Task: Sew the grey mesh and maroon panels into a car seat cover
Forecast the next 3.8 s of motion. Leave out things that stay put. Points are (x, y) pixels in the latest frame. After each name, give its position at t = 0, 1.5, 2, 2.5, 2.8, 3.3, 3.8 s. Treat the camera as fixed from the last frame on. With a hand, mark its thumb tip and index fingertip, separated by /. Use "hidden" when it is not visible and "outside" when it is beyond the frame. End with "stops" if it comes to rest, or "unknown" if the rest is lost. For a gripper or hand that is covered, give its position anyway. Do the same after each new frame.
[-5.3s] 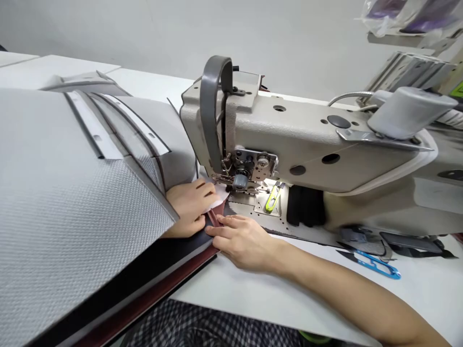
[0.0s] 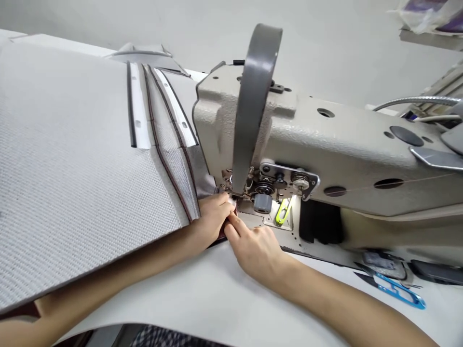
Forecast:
grey mesh and maroon seat cover: (98, 159) (111, 133) (112, 131) (112, 122) (112, 122) (102, 122) (101, 121)
left hand: (230, 211)/(228, 219) (220, 207)/(227, 214) (215, 205)/(227, 210) (220, 203)/(231, 207) (218, 196)/(228, 200) (221, 195)/(229, 198) (220, 197)/(230, 202)
right hand: (241, 240)/(230, 234) (232, 239)/(225, 225) (212, 253)/(212, 230) (213, 239)/(216, 219) (219, 232)/(218, 214) (217, 232)/(218, 211) (219, 233)/(217, 219)

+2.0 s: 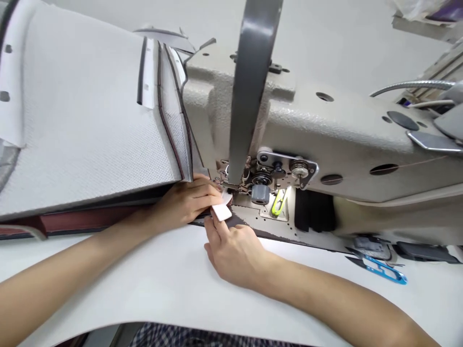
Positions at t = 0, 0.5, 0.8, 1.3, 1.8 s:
grey mesh and maroon seat cover: (90, 120) (90, 111) (90, 111) (78, 111) (76, 110)
left hand: (210, 199)/(223, 204) (216, 197)/(227, 201) (213, 190)/(223, 194) (216, 189)/(225, 191) (215, 191)/(225, 195)
right hand: (209, 247)/(208, 225) (209, 233)/(211, 214) (216, 226)/(214, 208) (213, 226)/(214, 206) (216, 227)/(213, 213)

